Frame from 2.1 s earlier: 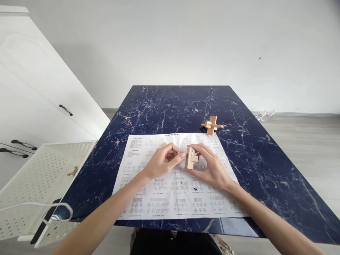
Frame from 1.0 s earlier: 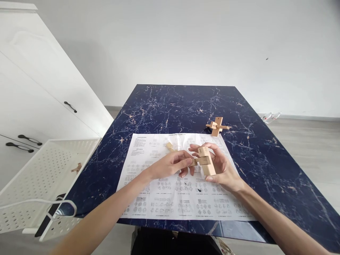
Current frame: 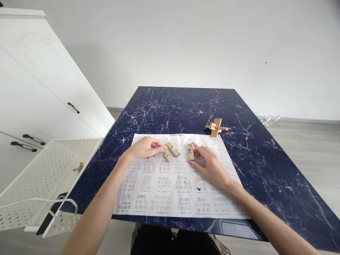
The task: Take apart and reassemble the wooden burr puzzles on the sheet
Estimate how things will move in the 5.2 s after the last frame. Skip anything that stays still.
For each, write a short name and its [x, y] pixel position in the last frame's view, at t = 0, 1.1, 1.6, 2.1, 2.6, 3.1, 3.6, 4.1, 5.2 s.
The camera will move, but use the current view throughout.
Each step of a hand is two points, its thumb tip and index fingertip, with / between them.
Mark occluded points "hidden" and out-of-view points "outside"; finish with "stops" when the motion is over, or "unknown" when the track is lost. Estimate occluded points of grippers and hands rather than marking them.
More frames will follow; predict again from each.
light notched wooden block: [166, 156] hidden hidden [128, 138] stops
light notched wooden block: [191, 152] hidden hidden [136, 139] stops
flat brown wooden piece with oval slot: [216, 127] [216, 127] [216, 127] [216, 127] [212, 129] [188, 151] [182, 154] [183, 152] [188, 149]
flat brown notched wooden piece: [213, 127] [213, 127] [213, 127] [213, 127] [215, 125] [183, 150] [182, 150] [183, 148] [168, 149]
flat brown notched wooden piece: [220, 128] [220, 128] [220, 128] [220, 128] [215, 129] [190, 150] [186, 153] [187, 153] [191, 149]
left hand: [168, 150]/[161, 154] [147, 136]/[145, 136] [152, 134]/[148, 130] [172, 150]/[172, 151] [172, 149]/[172, 151] [192, 174]/[184, 136] [190, 169]/[187, 143] [193, 172]/[191, 151] [181, 150]/[178, 134]
right hand: [190, 160]/[189, 143] [196, 157]/[191, 149] [206, 148]/[204, 145] [219, 137]/[227, 123] [218, 134]/[219, 132] [197, 152]/[195, 150] [194, 155]/[193, 156] [196, 153]/[195, 153] [201, 149]/[200, 148]

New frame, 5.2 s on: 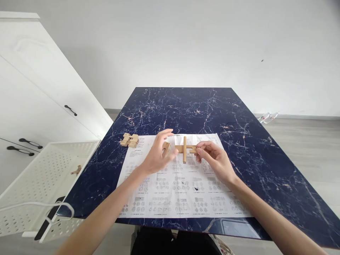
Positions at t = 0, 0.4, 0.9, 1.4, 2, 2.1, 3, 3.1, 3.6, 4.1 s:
flat brown wooden piece with oval slot: [185, 150] [181, 156] [180, 153] [181, 152] [179, 152] [180, 152] [164, 150] [159, 152] [153, 154] [157, 168]
flat brown notched wooden piece: [188, 149] [184, 154] [188, 151] [189, 150] [188, 151] [189, 151] [188, 155] [185, 158] [171, 154] [165, 165]
left hand: [178, 151]/[175, 134] [189, 176]/[186, 141] [187, 169]/[184, 140] [187, 168]/[184, 140] [187, 169]/[183, 140] [187, 169]/[183, 141] [169, 165]/[169, 137] [165, 166]/[165, 139] [160, 170]/[165, 143] [172, 174]/[169, 154]
right hand: [198, 150]/[197, 149] [194, 155]/[193, 154] [199, 149]/[198, 149] [200, 148]/[198, 149] [199, 148]/[197, 148] [200, 148]/[197, 148] [198, 146]/[195, 148] [192, 147]/[191, 149] [180, 149]/[178, 146] [199, 175]/[196, 173]

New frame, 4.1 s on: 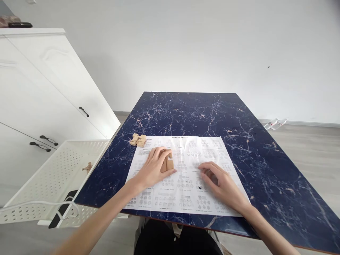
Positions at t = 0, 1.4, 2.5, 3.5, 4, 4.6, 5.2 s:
flat brown wooden piece with oval slot: [163, 165] [126, 162] stops
flat brown notched wooden piece: [170, 163] [138, 153] stops
left hand: [176, 172]/[174, 153] [160, 184]/[161, 189] [160, 181]/[160, 186] [162, 181]/[161, 186] [164, 182]/[163, 187] [149, 142]/[136, 132] [144, 137]/[136, 130]
right hand: [202, 173]/[199, 171] [208, 188]/[204, 189] stops

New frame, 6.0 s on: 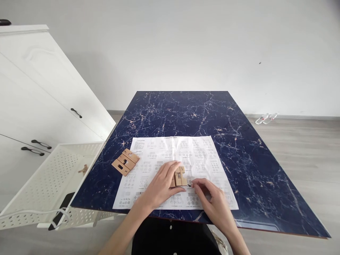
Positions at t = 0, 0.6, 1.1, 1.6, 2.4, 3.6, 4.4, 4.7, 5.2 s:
light notched wooden block: hidden [170, 177] [157, 166] [172, 173] [161, 173] [168, 181] [174, 180] [176, 185] [169, 178]
light notched wooden block: [183, 176] [185, 177] [188, 180] [198, 180] [189, 175] [175, 182] [176, 180] [177, 179] [169, 172]
left hand: [186, 190]/[183, 163] [176, 188]/[172, 167] [158, 169]/[161, 158] [166, 175]/[167, 172] [165, 170]/[169, 166] [180, 189]/[187, 182] [180, 192]/[187, 185] [179, 197]/[178, 169] [178, 188]/[171, 165]
right hand: [196, 185]/[191, 187] [185, 185]/[186, 181] [184, 188]/[192, 171] [193, 181]/[196, 190] [192, 183]/[187, 177] [179, 187]/[178, 180] [182, 183]/[182, 179] [184, 181]/[182, 179] [188, 181]/[190, 171]

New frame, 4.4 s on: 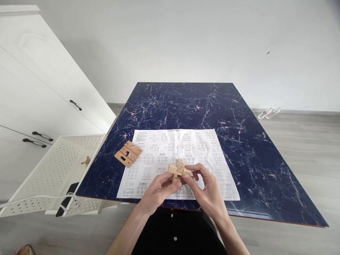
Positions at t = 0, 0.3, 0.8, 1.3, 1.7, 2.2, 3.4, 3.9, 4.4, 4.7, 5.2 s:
light notched wooden block: [180, 166] [180, 166] [180, 166] [180, 171] [185, 172] [184, 178] [180, 175] [176, 174] [178, 178] [178, 178] [215, 140]
light notched wooden block: [178, 171] [180, 176] [172, 169] [168, 168] [167, 169] [171, 172] [178, 178] [176, 179] [178, 183] [178, 183] [215, 141]
light notched wooden block: [180, 171] [181, 169] [172, 163] [167, 164] [166, 165] [170, 167] [177, 173] [176, 169] [175, 175] [175, 175] [215, 140]
left hand: [183, 182]/[190, 176] [183, 187]/[181, 161] [181, 179]/[173, 157] [177, 178]/[168, 157] [176, 178]/[167, 158] [180, 183]/[171, 159] [186, 187]/[182, 166] [186, 190]/[179, 162] [188, 192]/[183, 165] [188, 193]/[183, 166] [160, 166]/[154, 152]
right hand: [186, 174]/[185, 171] [187, 172]/[185, 170] [190, 172]/[192, 163] [180, 178]/[181, 170] [186, 179]/[190, 175] [185, 186]/[182, 166] [183, 182]/[177, 167] [186, 175]/[183, 169] [184, 171]/[194, 187] [184, 170]/[193, 187] [220, 140]/[219, 151]

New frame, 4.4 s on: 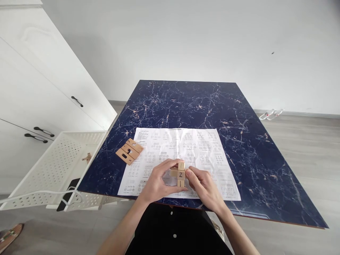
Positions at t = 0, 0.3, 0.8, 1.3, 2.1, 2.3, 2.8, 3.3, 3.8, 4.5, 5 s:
light notched wooden block: [181, 175] [180, 176] [217, 139] [224, 136] stops
light notched wooden block: [181, 180] [180, 181] [217, 140] [224, 138] stops
light notched wooden block: [177, 172] [177, 173] [217, 139] [224, 138] stops
flat brown wooden piece with oval slot: [124, 156] [124, 156] [124, 156] [124, 156] [126, 155] [127, 155] [145, 162] [171, 174] [167, 170] [157, 161] [155, 161]
flat brown notched wooden piece: [130, 151] [130, 151] [130, 151] [130, 151] [130, 150] [132, 150] [147, 154] [177, 169] [175, 167] [175, 167] [168, 170]
flat brown notched wooden piece: [135, 145] [135, 145] [135, 145] [135, 145] [134, 145] [135, 146] [150, 148] [184, 168] [183, 168] [177, 169] [177, 169]
left hand: [189, 189]/[185, 163] [189, 191]/[184, 164] [161, 164]/[156, 149] [144, 159]/[142, 152] [141, 153]/[126, 139] [141, 151]/[128, 139] [157, 158]/[146, 139] [188, 183]/[181, 150] [173, 181]/[169, 155] [159, 167]/[162, 157] [155, 164]/[159, 159]
right hand: [186, 169]/[195, 185] [185, 168]/[194, 185] [222, 139]/[220, 151] [225, 144]/[229, 152] [193, 174]/[198, 182] [193, 174]/[197, 182] [193, 174]/[197, 182] [193, 173]/[197, 182] [185, 173]/[189, 172] [185, 171]/[190, 176] [173, 177]/[176, 188]

